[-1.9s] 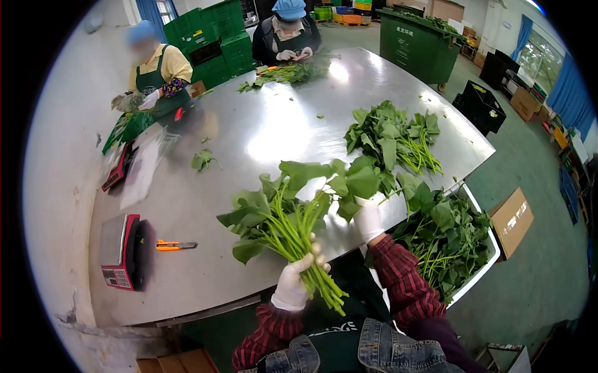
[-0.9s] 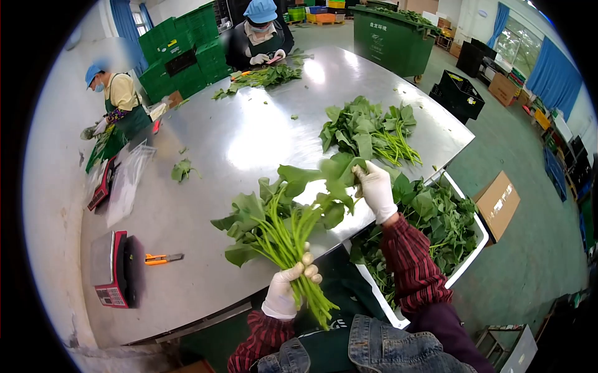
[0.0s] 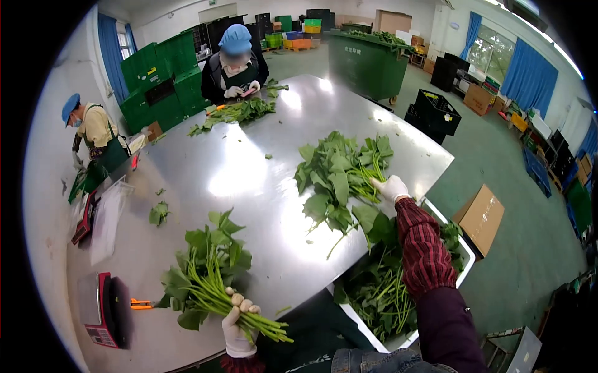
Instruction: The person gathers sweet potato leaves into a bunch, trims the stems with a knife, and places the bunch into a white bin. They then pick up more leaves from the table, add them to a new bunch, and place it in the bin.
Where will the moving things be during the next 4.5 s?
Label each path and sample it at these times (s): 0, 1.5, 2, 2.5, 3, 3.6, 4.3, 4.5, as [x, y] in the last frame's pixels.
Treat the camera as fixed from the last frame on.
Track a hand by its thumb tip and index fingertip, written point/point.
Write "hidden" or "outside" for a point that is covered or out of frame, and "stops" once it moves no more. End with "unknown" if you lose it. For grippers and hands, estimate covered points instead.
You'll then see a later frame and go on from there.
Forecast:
bunch of sweet potato leaves: [211, 282] [185, 298] [190, 299] [210, 286] [228, 280] [242, 283] [199, 288] [181, 293]
pile of sweet potato leaves: [344, 173] [281, 214] [282, 212] [236, 254] stops
left hand: [236, 309]/[227, 290] [207, 314]/[206, 301] [214, 312]/[211, 302] [250, 295]/[244, 284] [271, 301]/[261, 286] [284, 308]/[278, 295] [229, 303]/[219, 289] [214, 306]/[202, 289]
right hand: [371, 181]/[389, 188] [322, 220]/[335, 218] [324, 232]/[338, 229] [298, 270]/[311, 277] [290, 313]/[295, 307] [304, 297]/[304, 303] [347, 235]/[347, 232] [320, 223]/[335, 227]

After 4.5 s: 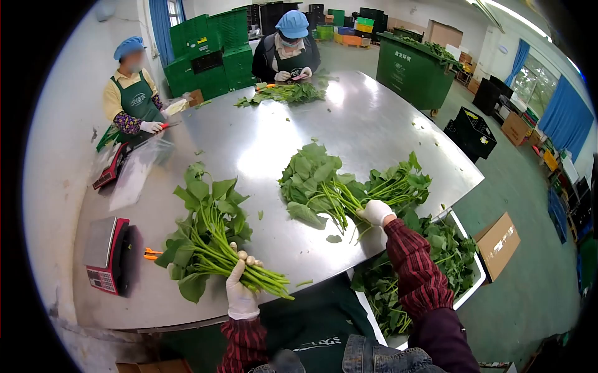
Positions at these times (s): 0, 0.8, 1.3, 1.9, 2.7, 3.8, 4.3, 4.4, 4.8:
bunch of sweet potato leaves: [212, 244] [214, 248] [257, 235] [265, 234] [247, 239] [241, 241] [219, 242] [217, 242] [238, 250]
leafy sweet potato sprig: hidden hidden hidden hidden hidden hidden hidden [346, 184] [297, 196]
left hand: [243, 262]/[234, 245] [246, 264]/[239, 252] [286, 251]/[280, 241] [298, 255]/[291, 243] [287, 259]/[279, 248] [269, 265]/[264, 249] [243, 261]/[240, 246] [243, 261]/[239, 250] [271, 263]/[267, 253]
right hand: [356, 207]/[368, 215] [346, 210]/[347, 218] [315, 268]/[314, 262] [308, 253]/[309, 253] [321, 279]/[315, 257] [342, 231]/[347, 237] [352, 220]/[352, 221] [355, 209]/[353, 212] [318, 263]/[324, 266]

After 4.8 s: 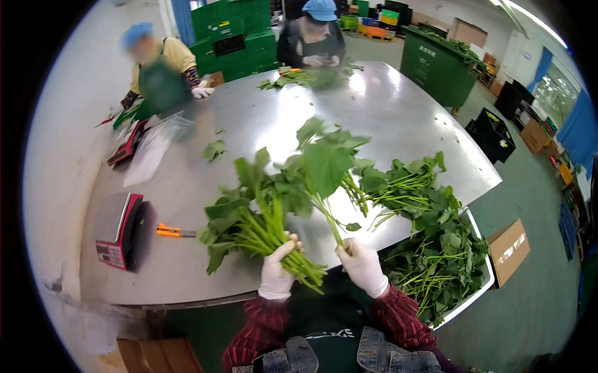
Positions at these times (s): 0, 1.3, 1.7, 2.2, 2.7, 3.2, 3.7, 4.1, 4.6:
bunch of sweet potato leaves: [257, 228] [268, 219] [275, 223] [277, 219] [285, 223] [296, 224] [324, 222] [315, 224] [297, 224]
large sweet potato leaf: hidden hidden [296, 217] [325, 264] [348, 271] [353, 261] [396, 247] [487, 211] hidden
left hand: [289, 244]/[286, 234] [291, 248]/[293, 237] [306, 256]/[305, 242] [304, 255]/[302, 239] [311, 256]/[313, 247] [327, 267]/[317, 240] [349, 270]/[348, 250] [334, 265]/[335, 253] [321, 258]/[320, 243]
right hand: [338, 247]/[344, 251] [398, 245]/[399, 251] [327, 229]/[327, 222] [326, 258]/[324, 250] [352, 274]/[345, 268] [328, 250]/[333, 246] [362, 242]/[367, 248] [468, 227]/[454, 249] [347, 259]/[346, 265]

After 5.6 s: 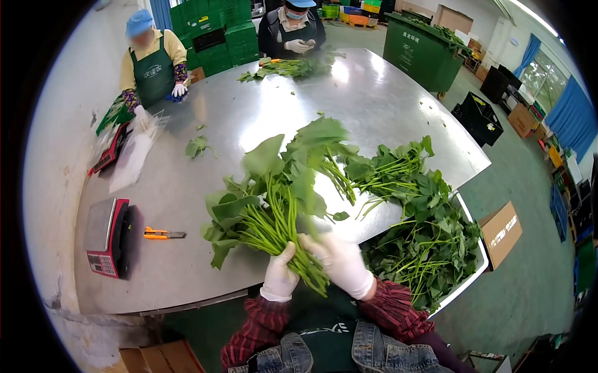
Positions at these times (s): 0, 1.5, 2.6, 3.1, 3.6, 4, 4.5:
bunch of sweet potato leaves: [269, 216] [282, 218] [264, 213] [262, 213] [262, 209] [271, 209] [215, 209]
small sweet potato leaf: hidden [371, 225] [327, 200] hidden hidden hidden hidden
left hand: [287, 243]/[292, 232] [305, 252]/[308, 244] [286, 250]/[286, 237] [285, 248]/[287, 240] [269, 254]/[274, 240] [277, 257]/[283, 243] [238, 250]/[235, 221]
right hand: [309, 247]/[313, 242] [318, 233]/[315, 243] [336, 205]/[341, 217] [346, 221]/[354, 217] [320, 231]/[338, 210] [330, 160]/[333, 156] [346, 193]/[351, 194]

